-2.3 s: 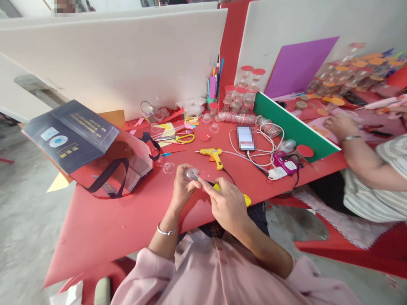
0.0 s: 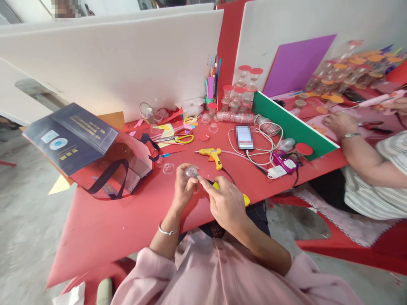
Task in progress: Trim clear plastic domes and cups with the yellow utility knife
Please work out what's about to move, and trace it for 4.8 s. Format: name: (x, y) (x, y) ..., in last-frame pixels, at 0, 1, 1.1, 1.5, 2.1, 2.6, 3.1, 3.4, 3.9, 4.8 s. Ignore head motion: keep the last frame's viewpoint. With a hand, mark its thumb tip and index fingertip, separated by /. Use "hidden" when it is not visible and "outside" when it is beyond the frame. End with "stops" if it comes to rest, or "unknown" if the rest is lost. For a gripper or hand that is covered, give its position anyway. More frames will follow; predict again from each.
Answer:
clear plastic dome cup: (191, 171) (191, 172) (191, 171) (191, 172) (191, 172) (191, 172) (191, 173) (191, 172) (191, 173) (174, 170)
yellow utility knife: (225, 188) (225, 189) (225, 189) (225, 188) (224, 187) (224, 187) (225, 188) (225, 188) (223, 183) (210, 193)
left hand: (195, 178)/(191, 168) (195, 179)/(191, 168) (195, 179)/(191, 167) (195, 178)/(191, 169) (195, 177)/(191, 170) (195, 177)/(191, 170) (195, 178)/(191, 171) (195, 178)/(191, 169) (198, 177)/(192, 168) (187, 167)/(175, 165)
right hand: (212, 190)/(199, 177) (212, 191)/(199, 177) (212, 191)/(199, 177) (213, 190)/(200, 177) (212, 189)/(199, 176) (212, 190)/(199, 177) (212, 190)/(199, 177) (212, 189)/(199, 177) (211, 185)/(199, 172) (204, 192)/(203, 183)

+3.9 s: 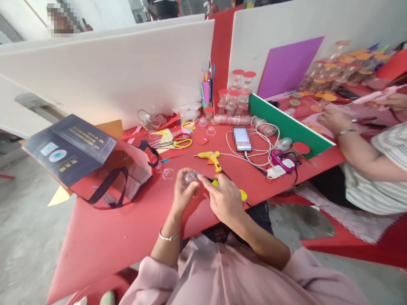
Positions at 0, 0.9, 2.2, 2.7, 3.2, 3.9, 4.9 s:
clear plastic dome cup: (191, 177) (174, 175) (153, 204) (148, 185) (150, 186) (154, 184) (148, 185)
yellow utility knife: (223, 186) (211, 197) (175, 209) stops
left hand: (197, 181)/(192, 173) (186, 172)/(174, 170) (165, 198)/(153, 199) (161, 181)/(148, 178) (163, 183)/(153, 179) (165, 183)/(154, 178) (161, 183)/(148, 181)
right hand: (211, 188)/(199, 176) (205, 196)/(203, 186) (189, 200)/(190, 178) (187, 186)/(188, 171) (194, 181)/(193, 176) (193, 180)/(196, 181) (176, 214)/(174, 192)

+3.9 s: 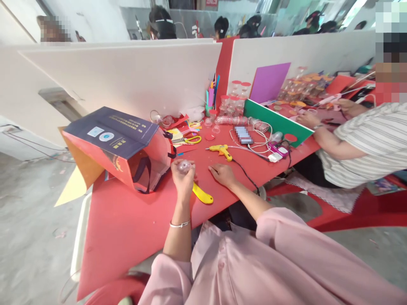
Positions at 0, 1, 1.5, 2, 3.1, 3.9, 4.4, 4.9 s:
clear plastic dome cup: (184, 167) (178, 169) (199, 160) (226, 160) hidden (283, 189) (246, 179) (247, 177)
yellow utility knife: (200, 193) (200, 193) (214, 185) hidden (282, 171) (306, 186) (289, 174) (285, 181)
left hand: (194, 165)/(182, 162) (189, 167)/(176, 166) (205, 158)/(194, 155) (236, 163)/(221, 156) unknown
right hand: (210, 167)/(211, 170) (204, 194)/(198, 177) (216, 187)/(207, 176) unknown

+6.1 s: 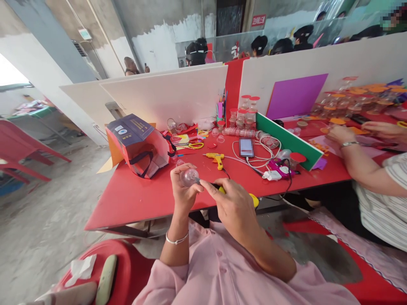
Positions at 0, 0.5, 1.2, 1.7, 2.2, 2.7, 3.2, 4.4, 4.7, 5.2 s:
clear plastic dome cup: (190, 177) (189, 179) (189, 179) (190, 179) (189, 179) (189, 155) (190, 150) (192, 157) stops
yellow utility knife: (229, 192) (228, 194) (226, 195) (227, 196) (226, 196) (217, 164) (212, 151) (220, 153) (214, 156) (214, 160)
left hand: (202, 190)/(187, 171) (199, 190)/(185, 173) (198, 191)/(186, 173) (200, 193)/(186, 173) (198, 192)/(185, 174) (197, 161)/(187, 152) (198, 152)/(190, 149) (200, 157)/(195, 155) (200, 158)/(195, 156) (204, 160)/(197, 156)
right hand: (219, 191)/(201, 180) (216, 192)/(199, 182) (215, 194)/(198, 183) (215, 195)/(199, 183) (213, 196)/(199, 184) (209, 165)/(197, 157) (205, 154)/(197, 150) (215, 153)/(210, 147) (210, 158)/(201, 155) (209, 163)/(200, 159)

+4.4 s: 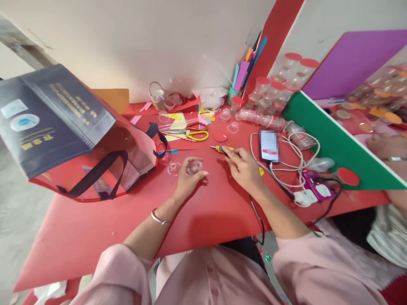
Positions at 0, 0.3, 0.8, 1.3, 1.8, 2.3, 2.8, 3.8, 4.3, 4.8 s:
yellow utility knife: (239, 161) (232, 168) (230, 172) stops
right hand: (231, 160)/(222, 148) (223, 171)/(209, 165) (220, 177)/(207, 170) stops

